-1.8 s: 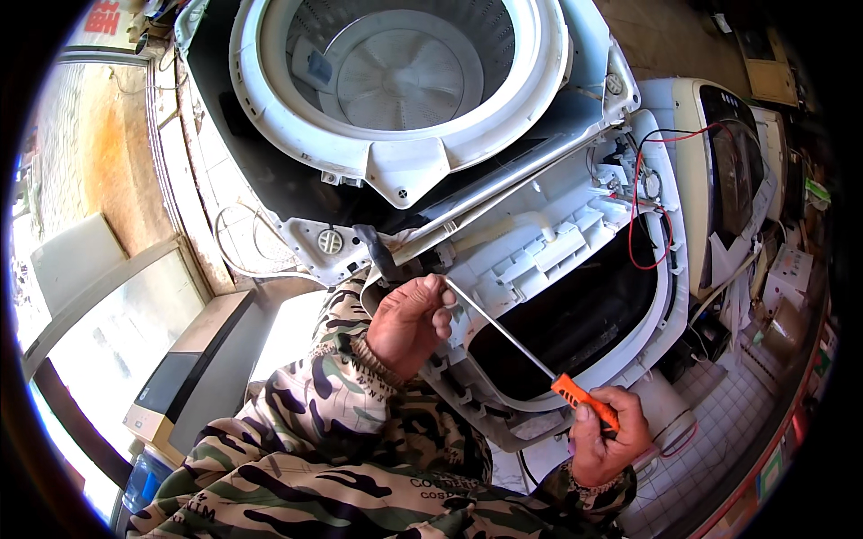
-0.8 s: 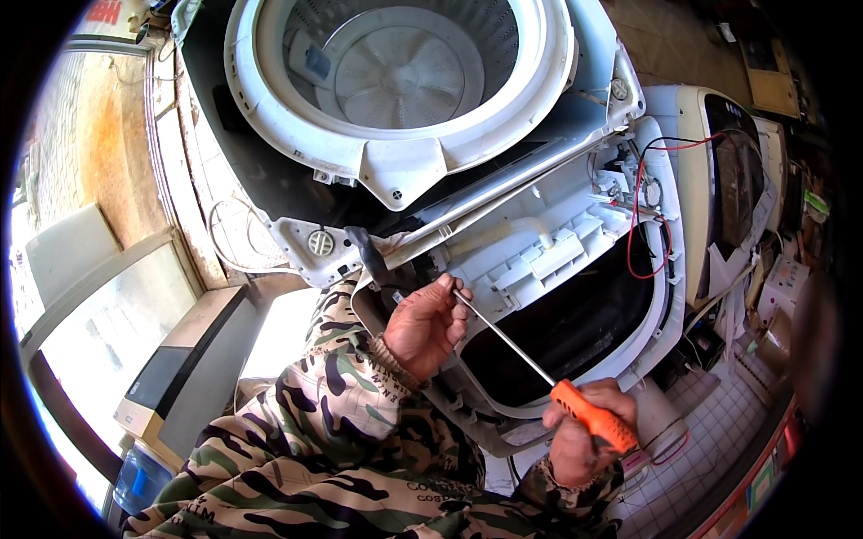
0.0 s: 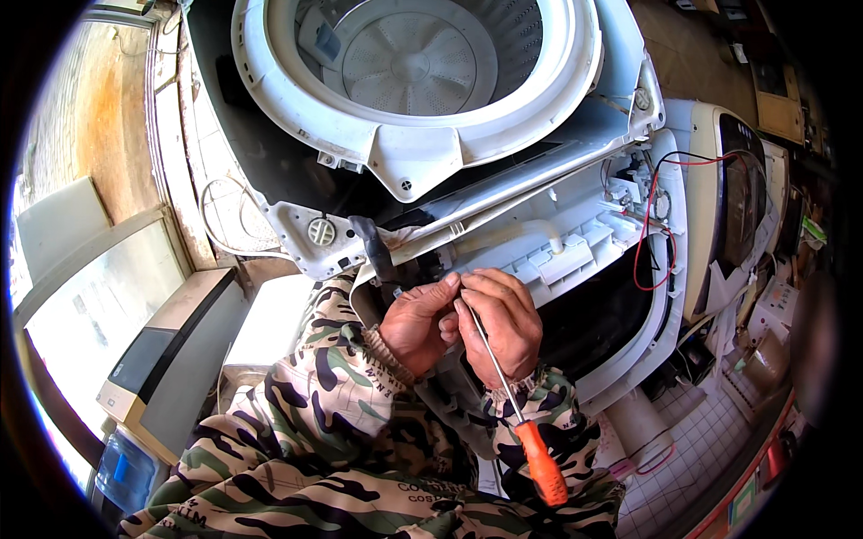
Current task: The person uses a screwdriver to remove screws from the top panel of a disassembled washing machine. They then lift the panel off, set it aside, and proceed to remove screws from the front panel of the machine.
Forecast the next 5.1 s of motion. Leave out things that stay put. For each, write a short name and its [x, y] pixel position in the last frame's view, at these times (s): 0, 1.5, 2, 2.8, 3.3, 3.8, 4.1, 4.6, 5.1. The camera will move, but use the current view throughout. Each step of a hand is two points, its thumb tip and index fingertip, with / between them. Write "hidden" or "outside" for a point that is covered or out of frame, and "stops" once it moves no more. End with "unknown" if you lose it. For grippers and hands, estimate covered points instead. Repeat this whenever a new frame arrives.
orange-handled screwdriver: [523, 426] [552, 292] [545, 288] [516, 303] [509, 304] [531, 327] [524, 327] [535, 310] [541, 305]
left hand: [448, 273]/[461, 294] [451, 276]/[443, 226] [458, 280]/[444, 225] [455, 273]/[452, 244] [448, 265]/[447, 236] [439, 276]/[441, 233] [428, 281]/[433, 226] stops
right hand: [464, 301]/[470, 291] [464, 236]/[466, 232] [456, 239]/[460, 233] [462, 251]/[472, 226] [483, 331]/[527, 258] [508, 366]/[559, 341] [506, 359]/[549, 341] [519, 336]/[564, 317] [533, 327]/[568, 312]

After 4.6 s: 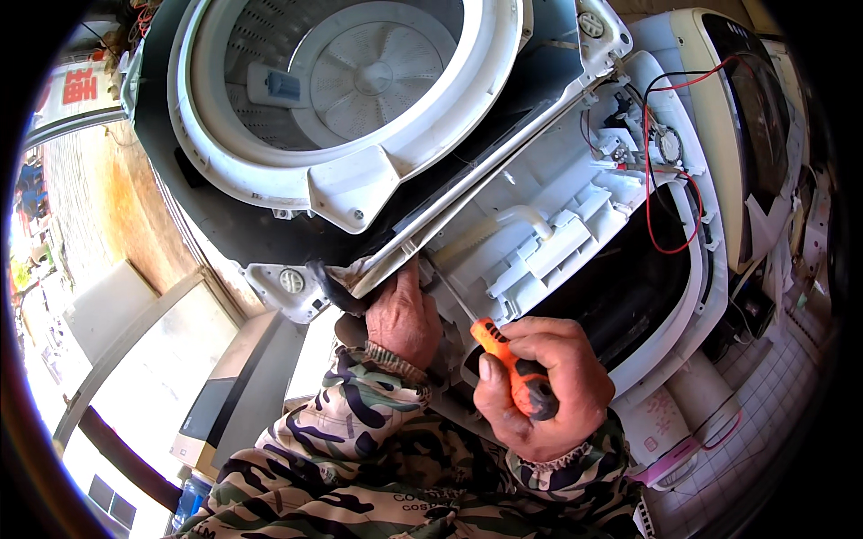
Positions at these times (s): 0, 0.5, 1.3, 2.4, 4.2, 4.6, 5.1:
orange-handled screwdriver: [484, 330] [493, 322] [497, 321] [473, 325] [482, 313] [482, 316] [445, 333]
right hand: [474, 360]/[517, 335] [490, 348]/[527, 326] [501, 348]/[532, 328] [471, 357]/[500, 327] [480, 338]/[511, 312] [476, 346]/[510, 317] [452, 379]/[454, 356]

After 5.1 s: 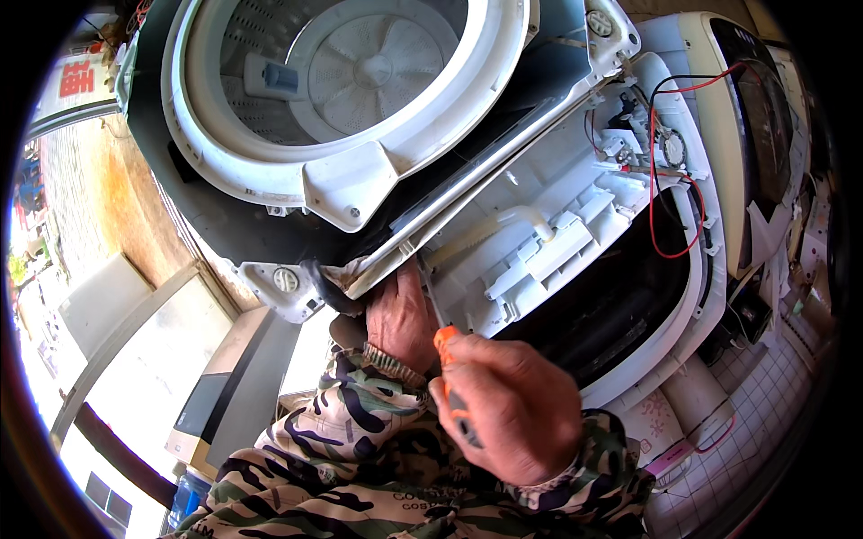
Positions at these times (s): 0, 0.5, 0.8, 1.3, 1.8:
orange-handled screwdriver: [446, 338] [429, 334] [441, 334] [421, 330] [425, 311]
right hand: [452, 384]/[455, 362] [392, 403]/[418, 372] [403, 406]/[436, 373] [382, 370]/[402, 361] [371, 368]/[408, 349]

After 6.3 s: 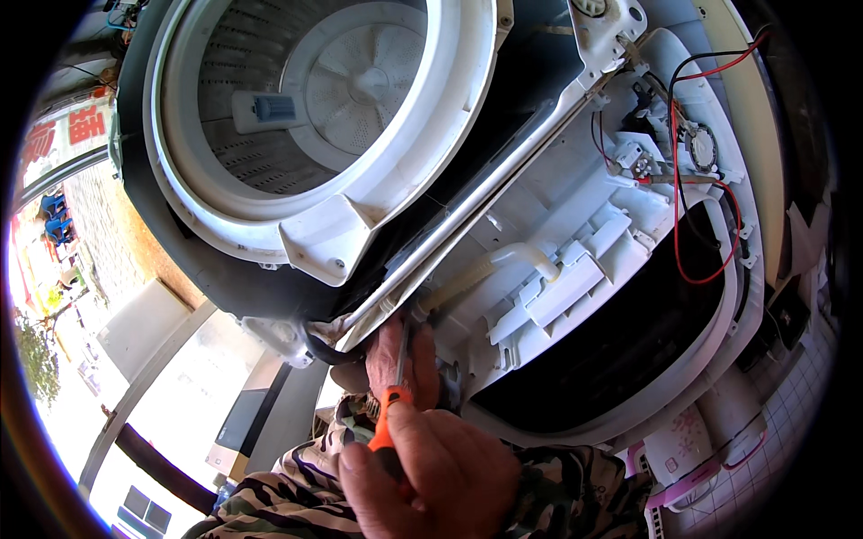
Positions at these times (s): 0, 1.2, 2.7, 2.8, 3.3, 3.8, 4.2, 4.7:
orange-handled screwdriver: [396, 396] [387, 416] [379, 418] [393, 410] [370, 414] [402, 400] [390, 411] [387, 402]
right hand: [361, 443]/[378, 432] [362, 449]/[380, 433] [404, 441]/[387, 436] [421, 432]/[405, 429] [378, 426]/[383, 421] [427, 430]/[418, 413] [409, 429]/[397, 427] [412, 428]/[402, 425]

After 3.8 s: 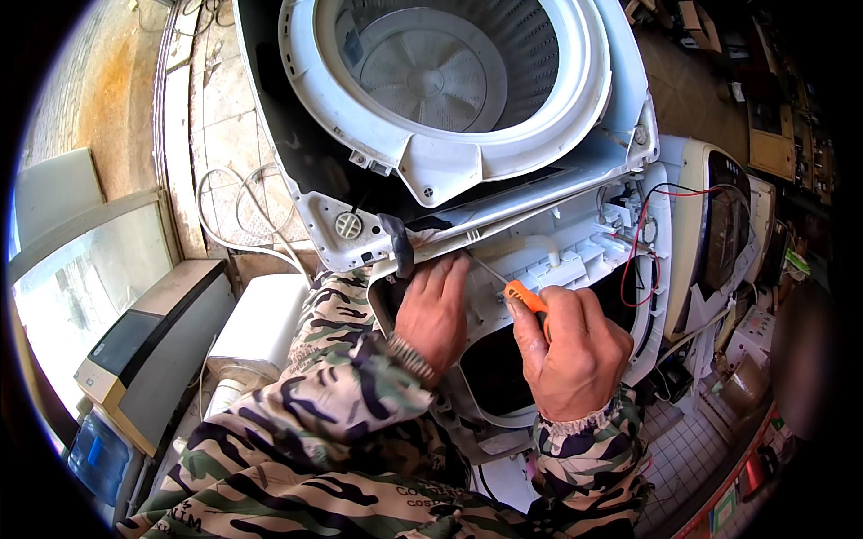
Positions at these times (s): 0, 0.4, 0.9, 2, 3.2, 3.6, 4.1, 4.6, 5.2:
orange-handled screwdriver: [515, 290] [515, 293] [508, 288] [497, 289] [495, 287] [517, 293] [507, 291] [536, 365] [510, 343]
left hand: [453, 304]/[462, 270] [342, 282]/[358, 274] [376, 238]/[414, 242] [379, 238]/[412, 237] [392, 250]/[413, 244] [389, 242]/[413, 242] [383, 245]/[403, 243] [380, 243]/[400, 242] [370, 234]/[395, 234]
right hand: [519, 320]/[541, 291] [513, 315]/[535, 296] [511, 317]/[536, 296] [508, 312]/[523, 288] [528, 331]/[524, 289] [524, 307]/[534, 296] [517, 305]/[518, 292] [539, 385]/[546, 364] [516, 371]/[522, 352]

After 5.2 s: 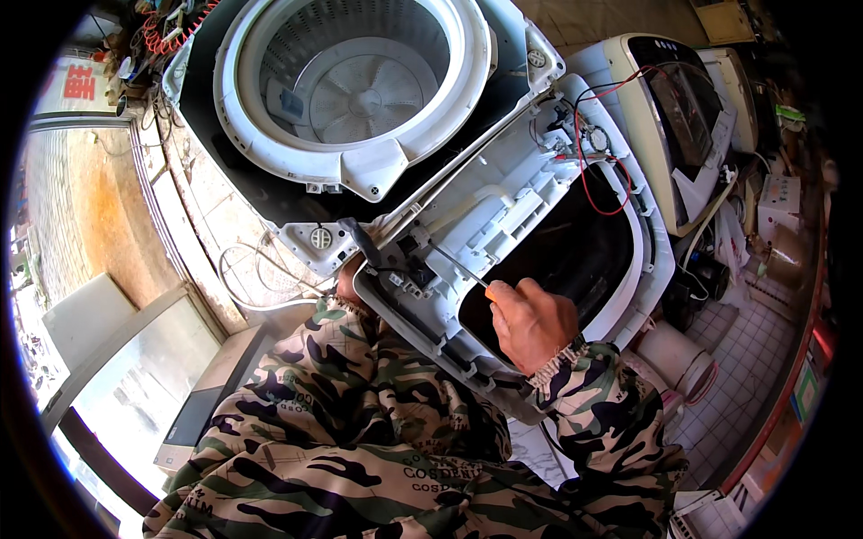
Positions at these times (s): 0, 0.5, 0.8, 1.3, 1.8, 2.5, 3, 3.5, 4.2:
orange-handled screwdriver: [485, 286] [496, 280] [497, 276] [450, 265] [448, 262] [456, 265] [475, 262] [611, 296] [632, 194]
red multimeter test lead: [581, 159] [581, 159] [581, 159] [581, 159] [581, 159] [581, 159] [581, 159] [581, 159] [573, 131]
left hand: [362, 245]/[384, 237] [360, 250]/[376, 243] [367, 243]/[385, 238] [372, 255]/[380, 245] [389, 255]/[392, 242] [400, 258]/[397, 242] [386, 252]/[396, 240] [375, 262]/[381, 243] [371, 280]/[369, 256]
right hand: [502, 309]/[498, 290] [506, 289]/[509, 276] [507, 290]/[512, 279] [476, 298]/[479, 287] [483, 300]/[477, 280] [482, 298]/[481, 277] [483, 268]/[490, 268] [595, 282]/[605, 293] [622, 190]/[626, 189]

